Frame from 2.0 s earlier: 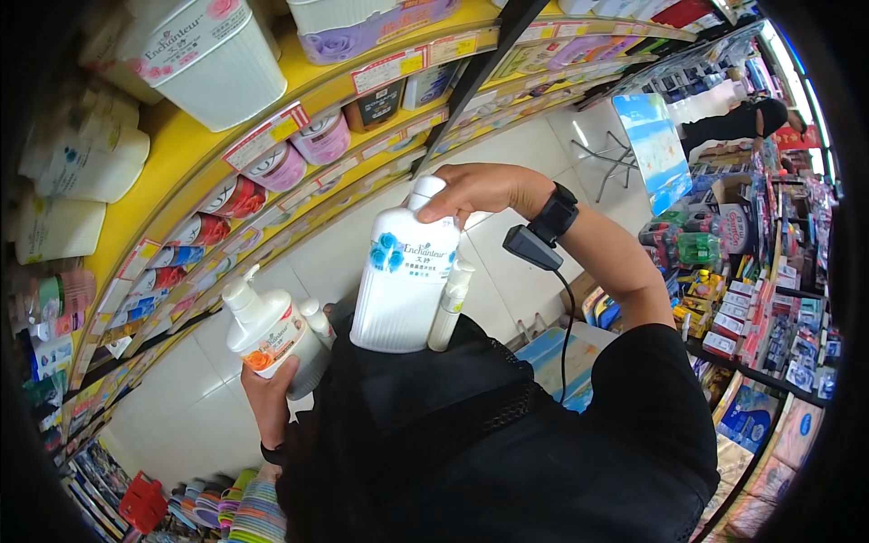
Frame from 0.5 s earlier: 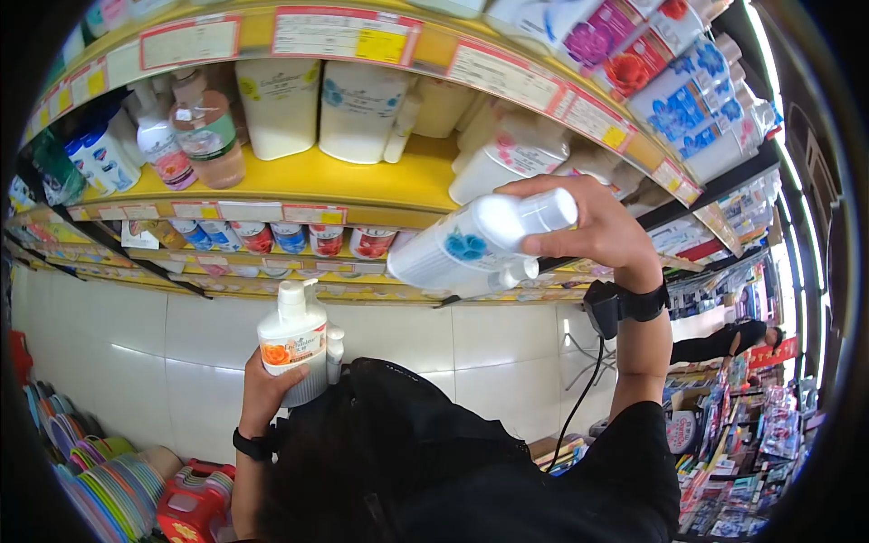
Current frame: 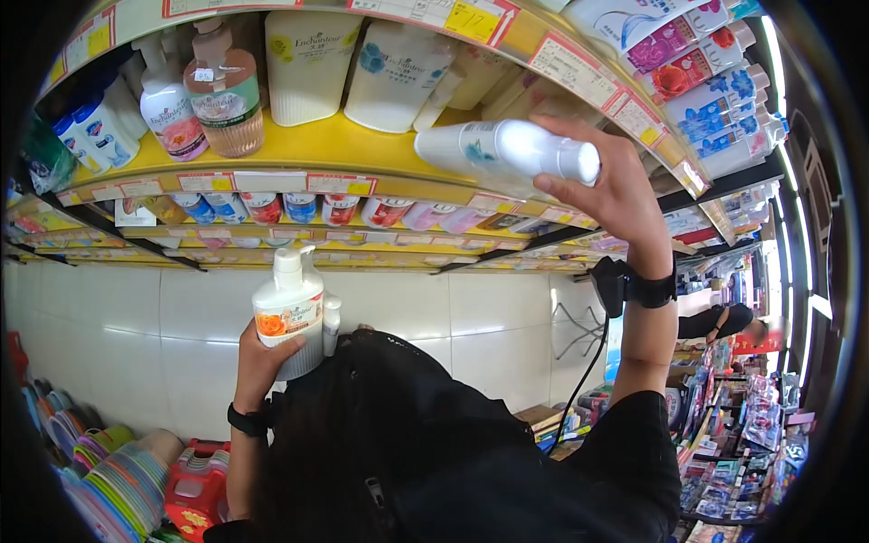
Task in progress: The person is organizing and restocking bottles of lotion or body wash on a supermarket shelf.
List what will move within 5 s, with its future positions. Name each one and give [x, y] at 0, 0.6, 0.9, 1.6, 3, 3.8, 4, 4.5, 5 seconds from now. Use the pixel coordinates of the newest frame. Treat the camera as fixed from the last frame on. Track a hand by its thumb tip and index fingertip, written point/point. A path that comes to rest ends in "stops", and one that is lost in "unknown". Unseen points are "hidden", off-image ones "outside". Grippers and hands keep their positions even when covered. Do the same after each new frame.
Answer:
white blue-flower bottle with attached mini bottle: [492, 152] [465, 135] [461, 122] stops
white orange-flower pump bottle with attached mini bottle: [289, 319] [272, 317] [271, 313] [271, 315] [273, 324] [261, 313] [252, 302] [188, 327] [216, 312]
left hand: [303, 336]/[290, 310] [284, 335]/[273, 311] [284, 332]/[272, 309] [284, 331]/[272, 310] [285, 343]/[274, 318] [269, 340]/[262, 307] [250, 326]/[255, 284] [172, 298]/[228, 319] [196, 287]/[254, 307]
right hand: [540, 177]/[540, 124] [500, 140]/[501, 103] [499, 116]/[524, 93] [509, 147]/[529, 104] outside [381, 308]/[371, 297] [353, 313]/[343, 303] [355, 334]/[343, 324] [394, 322]/[380, 315]

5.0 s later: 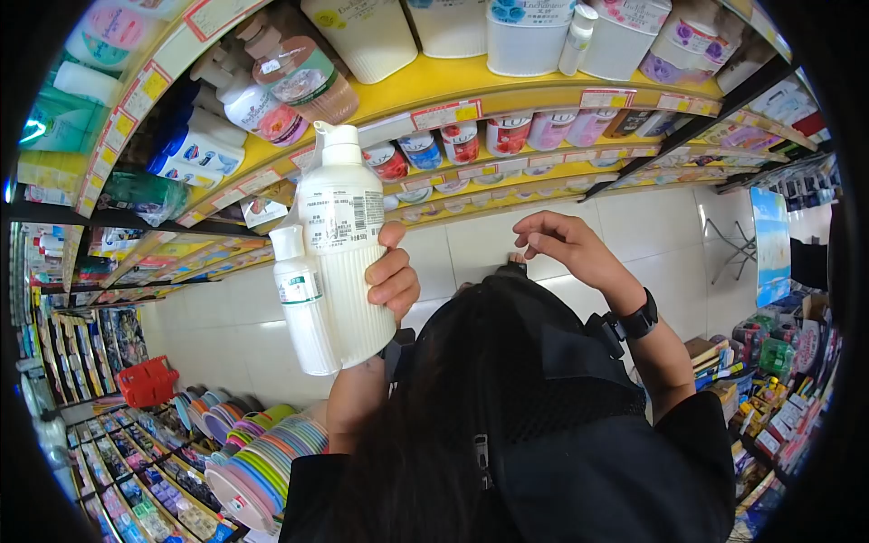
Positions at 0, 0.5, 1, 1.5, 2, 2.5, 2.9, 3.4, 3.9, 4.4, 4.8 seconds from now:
white orange-flower pump bottle with attached mini bottle: [339, 248] [419, 138] [410, 62] [409, 43] [396, 43] [403, 42] [410, 37] stops
white pink-flower bottle: [625, 34] [625, 34] [625, 34] [625, 34] [625, 34] [625, 34] [625, 34] [621, 24] [623, 22] [629, 20] [635, 18]
left hand: [320, 234]/[378, 237] [410, 175]/[389, 134] [416, 93]/[375, 67] [406, 60]/[374, 41] [387, 63]/[355, 47] [401, 72]/[358, 52] [398, 83]/[349, 59] [412, 92]/[365, 70] [420, 100]/[388, 74] [655, 37]/outside [661, 23]/outside
right hand: [531, 235]/[517, 231] [602, 199]/[589, 197] [609, 196]/[597, 194] [605, 197]/[594, 194] [606, 185]/[595, 181] [627, 102]/[619, 67] [648, 64]/[665, 37] [622, 53]/[651, 23] [620, 80]/[626, 49] [622, 79]/[620, 56] [635, 76]/[638, 59]

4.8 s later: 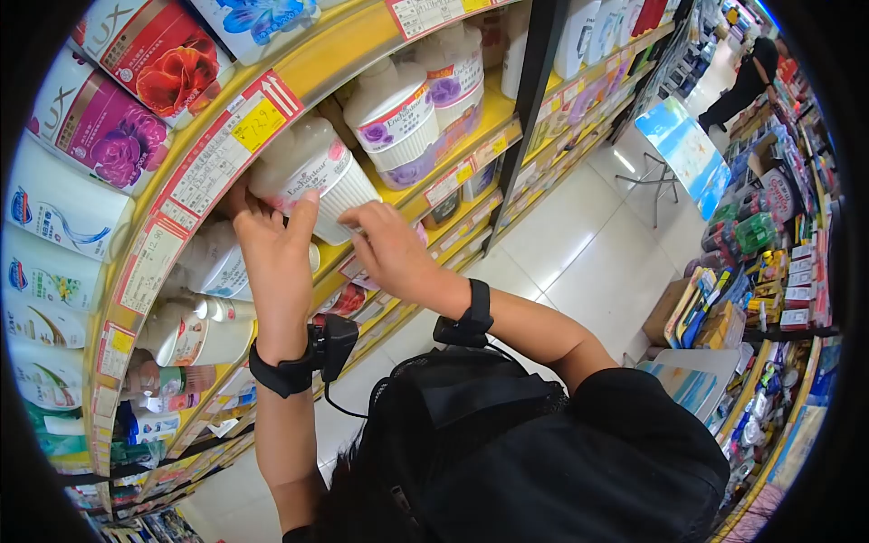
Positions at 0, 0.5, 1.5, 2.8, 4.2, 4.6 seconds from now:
white blue-flower bottle with attached mini bottle: [221, 262] [221, 262] [221, 262] [221, 262] [247, 266] [249, 261]
left hand: [311, 190]/[259, 161] [326, 181]/[267, 145] [325, 159]/[284, 144] [363, 284]/[328, 237] [210, 343]/[192, 330] [213, 343]/[194, 328]
right hand: [357, 234]/[347, 216] [356, 235]/[348, 220] [364, 212]/[359, 204] [370, 233]/[363, 217] [280, 255]/[280, 219] [282, 252]/[281, 217]

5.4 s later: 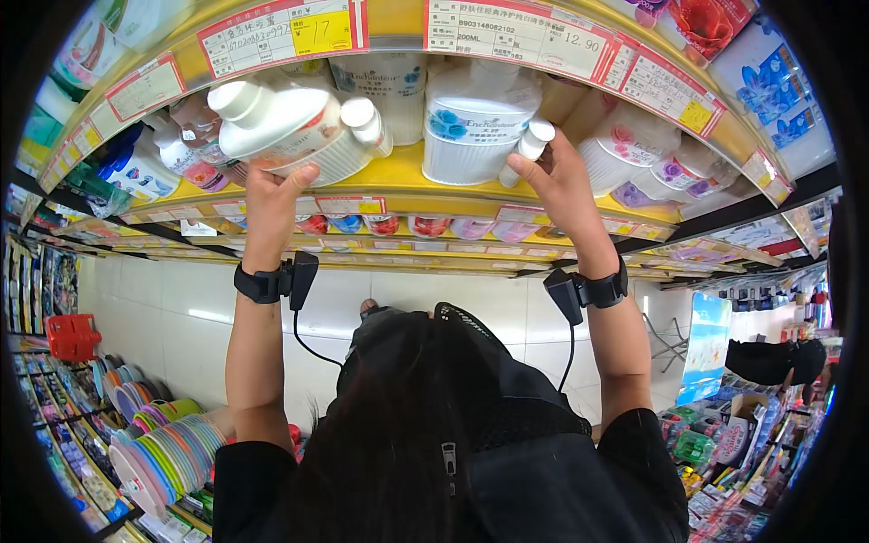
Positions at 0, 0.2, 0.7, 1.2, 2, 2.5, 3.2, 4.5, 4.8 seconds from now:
white blue-flower bottle with attached mini bottle: [478, 126] [455, 127] [384, 119] [370, 119] stops
white orange-flower pump bottle with attached mini bottle: [296, 133] [294, 138] [260, 194] [268, 215] [279, 258] [290, 247] [410, 239] [485, 256] [493, 253]
white yellow-flower pump bottle: [287, 106] [287, 106] [287, 106] [287, 106] [287, 106] [287, 106] [287, 106] [291, 118] [282, 125]
left hand: [313, 159]/[294, 127] [315, 170]/[304, 143] [287, 220]/[274, 193] [299, 253]/[276, 209] [307, 288]/[291, 259] [316, 281]/[301, 246] [397, 286]/[372, 213] [308, 85]/[250, 65] [290, 90]/[238, 79]
right hand: [509, 152]/[521, 125] [487, 156]/[502, 126] [419, 147]/[440, 117] [447, 146]/[471, 106] [492, 54]/[500, 32] [488, 55]/[497, 33] [420, 281]/[435, 206] [493, 283]/[508, 231] [502, 281]/[518, 228]

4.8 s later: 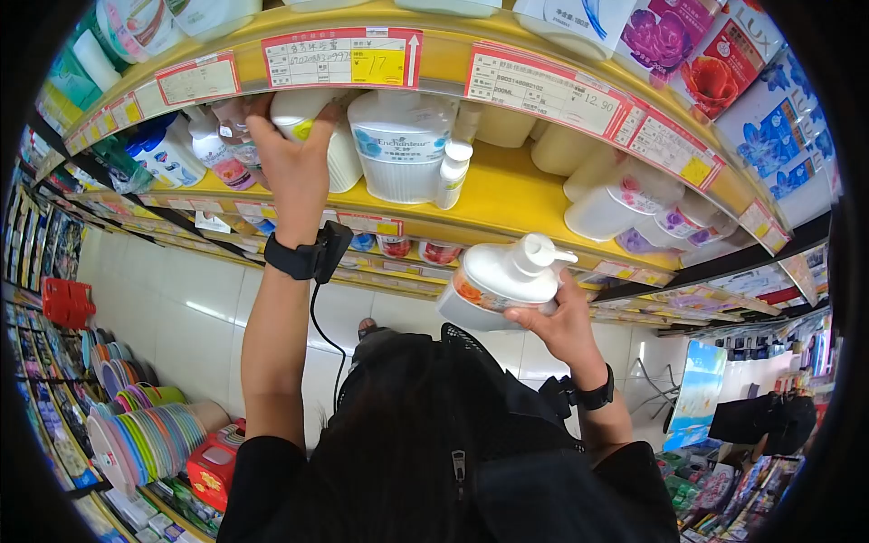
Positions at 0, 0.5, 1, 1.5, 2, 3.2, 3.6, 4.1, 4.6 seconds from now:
white orange-flower pump bottle with attached mini bottle: [500, 284] [493, 279] [494, 279] [467, 267] [331, 175] [316, 145] [321, 138] [326, 133] [326, 133]
white yellow-flower pump bottle: [319, 138] [301, 149] [298, 165] [257, 244] [204, 287] [205, 278] [243, 282] [452, 302] [524, 269]
left hand: [331, 107]/[283, 87] [306, 160]/[240, 136] [314, 191]/[241, 168] [216, 284]/[156, 248] [185, 311]/[152, 278] [187, 289]/[174, 246] [219, 291]/[208, 234] [423, 322]/[401, 227] [514, 286]/[497, 228]
right hand: [505, 311]/[525, 263] [500, 306]/[519, 256] [500, 308]/[520, 258] [472, 304]/[493, 242] [294, 205]/[342, 150] [310, 158]/[319, 102] [328, 234]/[317, 189] [459, 350]/[488, 279] [530, 319]/[547, 253]

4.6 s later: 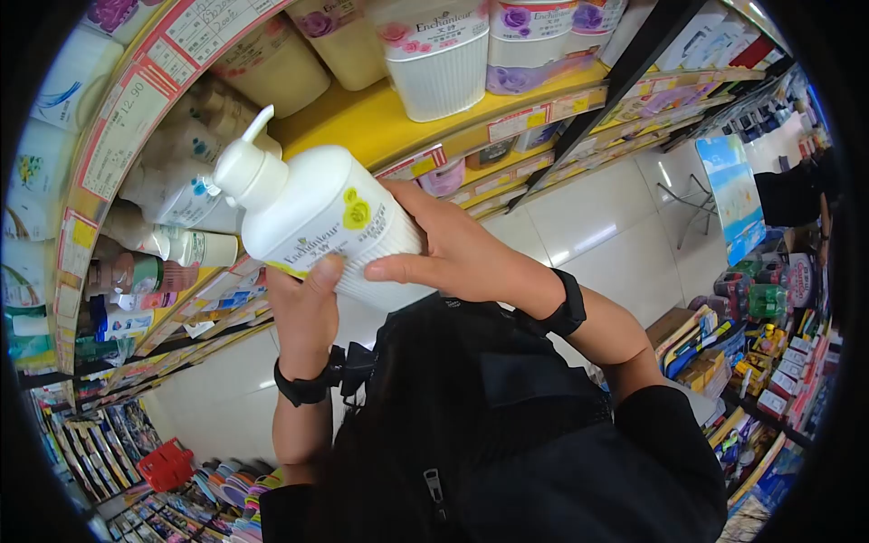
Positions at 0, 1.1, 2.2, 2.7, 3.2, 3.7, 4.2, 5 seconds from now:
white yellow-flower pump bottle: [333, 228] [324, 89] [326, 105] stops
left hand: [329, 255]/[303, 201] [314, 91]/[298, 73] [235, 63]/[210, 53] [221, 79]/[205, 59] [227, 55]/[206, 45] [235, 54]/[213, 51] [247, 60]/[227, 55] [199, 273]/[161, 275]
right hand: [371, 276]/[361, 185] [556, 307]/[560, 299] [557, 297]/[561, 291] [556, 296]/[559, 290] [557, 296]/[560, 292] [562, 290]/[564, 285] [555, 285]/[557, 279] [556, 291]/[555, 285]

